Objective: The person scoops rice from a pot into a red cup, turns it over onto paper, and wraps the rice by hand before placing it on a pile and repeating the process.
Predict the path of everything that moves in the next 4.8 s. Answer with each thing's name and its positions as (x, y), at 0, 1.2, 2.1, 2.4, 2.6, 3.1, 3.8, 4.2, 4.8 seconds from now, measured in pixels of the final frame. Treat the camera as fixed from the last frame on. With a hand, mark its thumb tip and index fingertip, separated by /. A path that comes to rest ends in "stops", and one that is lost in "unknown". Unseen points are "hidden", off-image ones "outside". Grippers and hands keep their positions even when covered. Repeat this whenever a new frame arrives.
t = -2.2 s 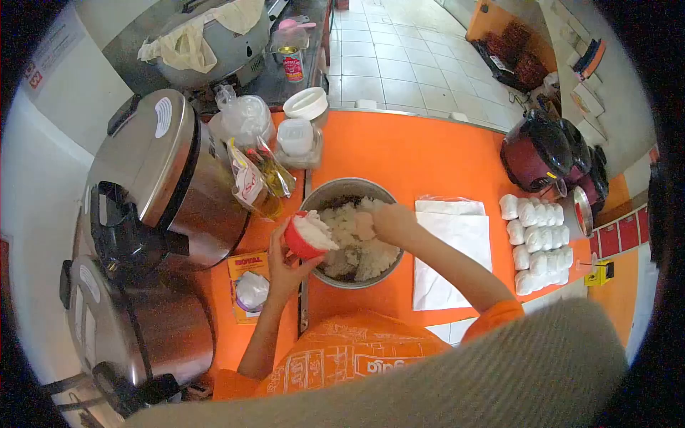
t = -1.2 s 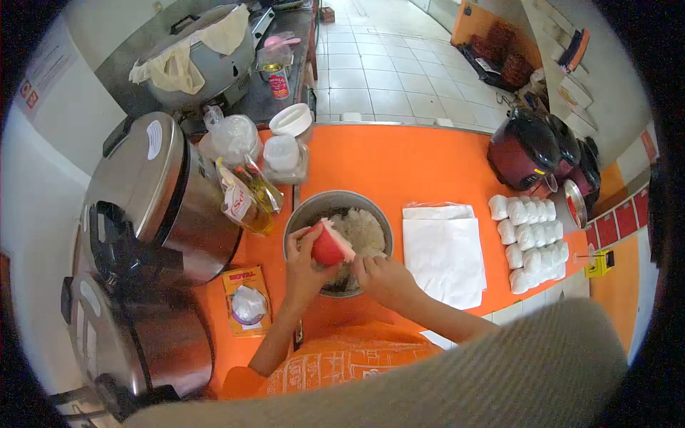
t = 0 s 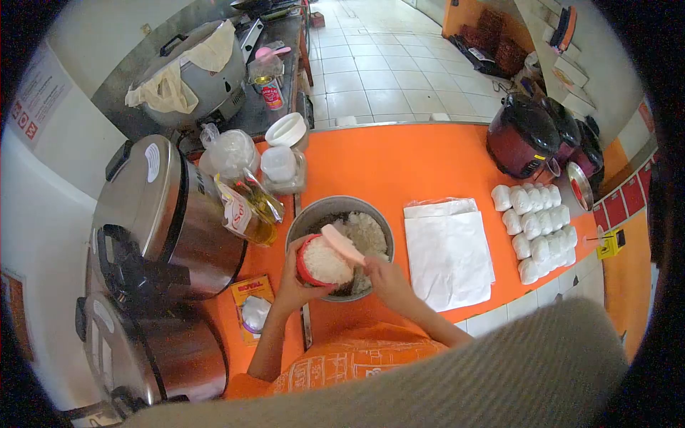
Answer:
red plastic cup: (320, 262) (314, 259) (318, 264) (322, 281) (326, 299) (359, 325) (491, 261) (506, 261) (535, 236)
pink rice paddle: (342, 245) (327, 253) (323, 254) (323, 256) (332, 244) (339, 251) (353, 258) stops
left hand: (337, 288)/(311, 238) (330, 282)/(302, 232) (332, 277)/(294, 233) (335, 284)/(295, 239) (336, 296)/(289, 251) (348, 303)/(281, 280) (442, 297)/(439, 287) (440, 309)/(440, 303) (440, 308)/(439, 304)
right hand: (370, 260)/(368, 271) (362, 267)/(364, 279) (355, 278)/(352, 285) (352, 282)/(359, 280) (366, 272)/(364, 273) (355, 265)/(358, 247) (449, 273)/(446, 251) (456, 273)/(451, 247) (499, 251)/(513, 233)

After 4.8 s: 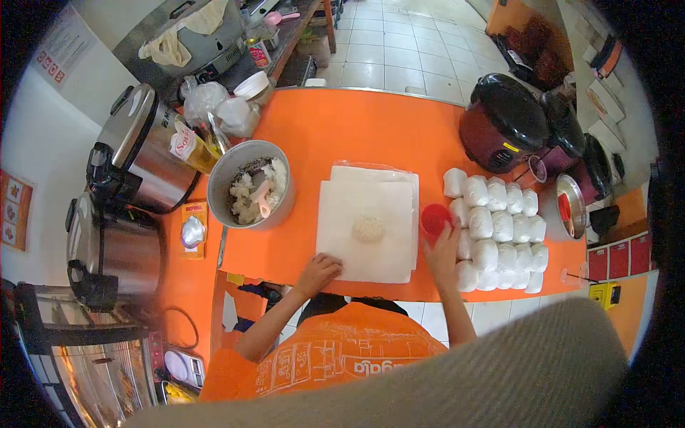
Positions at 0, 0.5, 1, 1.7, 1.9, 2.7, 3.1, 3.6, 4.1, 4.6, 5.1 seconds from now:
white wrapping paper sheet: (366, 231) (366, 229) (362, 240) (368, 238) (369, 234) (366, 251) (365, 243) (369, 248) (388, 254) (426, 244) (502, 221)
white wrapping paper sheet: hidden hidden hidden (364, 274) (364, 274) (364, 274) (364, 274) (364, 274) (364, 274) (364, 274) (363, 243)
left hand: (339, 275)/(338, 269) (327, 268)/(333, 254) (320, 236)/(310, 228) (362, 240)/(357, 222) (358, 241)/(352, 217) (340, 262)/(346, 258) (347, 257)/(348, 243) (352, 246)/(352, 240) (377, 253)/(384, 243) (408, 274)/(413, 239) (352, 277)/(355, 250)
right hand: (424, 237)/(445, 221) (397, 271)/(395, 264) (400, 239)/(398, 246) (400, 247)/(402, 239) (395, 210)/(396, 198) (393, 262)/(389, 256) (391, 247)/(390, 237) (383, 255)/(386, 249) (394, 248)/(384, 241) (444, 237)/(419, 228) (503, 214)/(516, 214)

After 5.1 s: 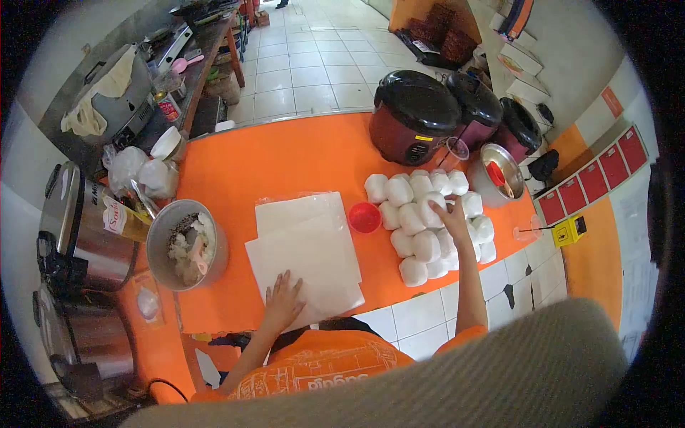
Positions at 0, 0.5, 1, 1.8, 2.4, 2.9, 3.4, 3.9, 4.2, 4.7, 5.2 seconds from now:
red plastic cup: (364, 217) (364, 217) (192, 254) (143, 230) (139, 231) (135, 230) (132, 246) (153, 247) (139, 250) (137, 252) (153, 250)
pink rice paddle: (198, 254) (198, 254) (198, 254) (186, 224) (175, 237) (190, 253) (185, 243) (168, 250) (199, 254) (184, 265) (171, 248)
white wrapping paper sheet: (432, 210) (420, 193) stops
left hand: (304, 305)/(298, 280) (288, 302)/(286, 283) (159, 287)/(161, 258) (148, 237)/(134, 219) (147, 237)/(126, 226) (144, 234)/(124, 226) (142, 261)/(124, 231) (165, 266)/(148, 234) (152, 265)/(132, 237) (150, 265)/(129, 239) (170, 264)/(143, 234)
right hand: (431, 203)/(445, 198) (395, 201)/(409, 190) (212, 264)/(208, 250) (187, 225)/(188, 214) (174, 244)/(171, 235) (183, 254)/(193, 250) (180, 244)/(189, 243) (159, 264)/(164, 257) (189, 254)/(198, 249) (176, 262)/(190, 257) (171, 278)/(167, 265)

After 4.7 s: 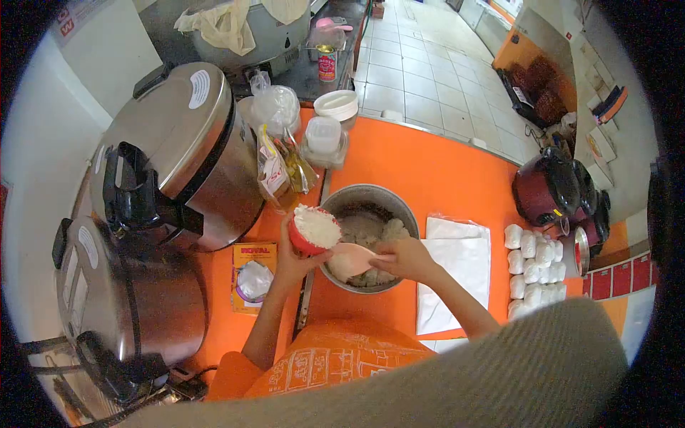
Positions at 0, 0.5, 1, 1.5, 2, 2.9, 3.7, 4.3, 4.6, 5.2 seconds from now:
red plastic cup: (312, 232) (357, 242) (357, 237) (358, 243) (361, 249) (446, 295) (509, 277) (529, 279) stops
pink rice paddle: (352, 259) (365, 242) (363, 247) (358, 245) (366, 245) (368, 254) stops
left hand: (331, 255)/(297, 210) (368, 262)/(344, 216) (360, 265)/(348, 209) (356, 271)/(348, 213) (355, 271)/(346, 217) (349, 302)/(319, 213) (438, 333)/(439, 327) (432, 325)/(432, 318) (440, 326)/(450, 314) (428, 295)/(419, 289)
right hand: (373, 261)/(384, 257) (387, 285)/(388, 269) (385, 278)/(380, 277) (382, 276)/(371, 279) (386, 270)/(371, 290) (462, 276)/(433, 267) (490, 284)/(512, 262) (491, 307)/(501, 291) (481, 317)/(481, 309) (475, 296)/(476, 299)

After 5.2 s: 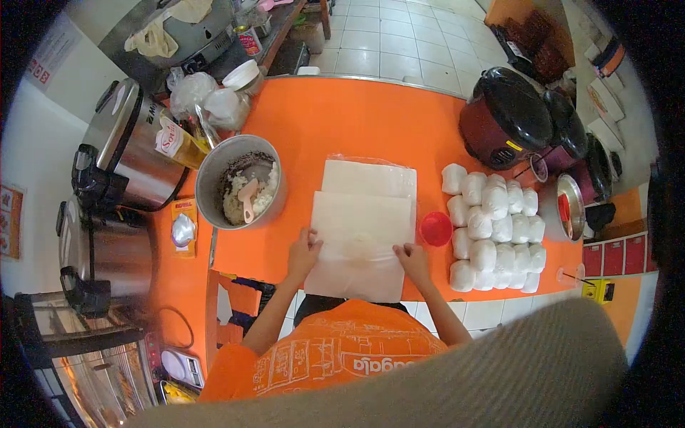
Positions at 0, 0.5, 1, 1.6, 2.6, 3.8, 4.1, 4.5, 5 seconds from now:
white wrapping paper sheet: (361, 236) (365, 239) (366, 235) (365, 226) (361, 245) (404, 263) (444, 248) (497, 234) (495, 233)
white wrapping paper sheet: hidden (358, 281) (358, 281) (358, 281) (358, 281) (358, 281) (358, 281) (358, 248) (365, 226)
left hand: (321, 242)/(314, 235) (362, 245)/(355, 217) (359, 248)/(353, 220) (359, 246)/(353, 213) (337, 251)/(338, 239) (383, 258)/(393, 252) (403, 291)/(417, 263) (346, 277)/(351, 251) (356, 248)/(361, 223)
right hand: (395, 249)/(401, 255) (399, 271)/(402, 256) (398, 221)/(414, 196) (394, 215)/(391, 202) (388, 253)/(388, 246) (426, 251)/(392, 246) (459, 242)/(437, 230) (502, 229)/(508, 230) (444, 243)/(453, 232)

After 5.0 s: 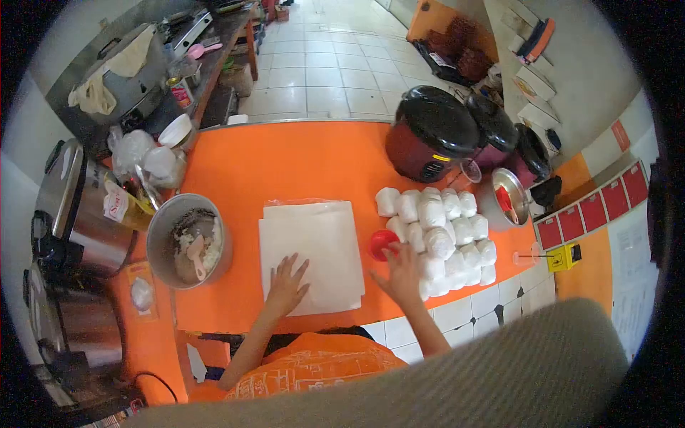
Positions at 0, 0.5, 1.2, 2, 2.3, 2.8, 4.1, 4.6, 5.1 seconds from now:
red plastic cup: (383, 245) (164, 275) (169, 221) (165, 221) (161, 223) (147, 226) (144, 247) (159, 245) (174, 244)
pink rice paddle: (196, 255) (196, 255) (184, 254) (187, 265) (217, 260) (186, 252) (182, 247) (184, 230) (170, 246)
left hand: (307, 286)/(306, 262) (147, 287)/(152, 259) (155, 229)/(136, 207) (151, 230)/(129, 211) (151, 229)/(127, 212) (133, 237)/(126, 220) (150, 256)/(121, 239) (160, 261)/(137, 233) (173, 262)/(153, 222)
right hand: (389, 264)/(395, 252) (193, 259)/(194, 250) (175, 244)/(185, 240) (178, 255)/(183, 254) (210, 257)/(217, 255) (179, 257)/(190, 253) (178, 253)/(187, 246) (178, 241)/(187, 229) (169, 270)/(177, 265)

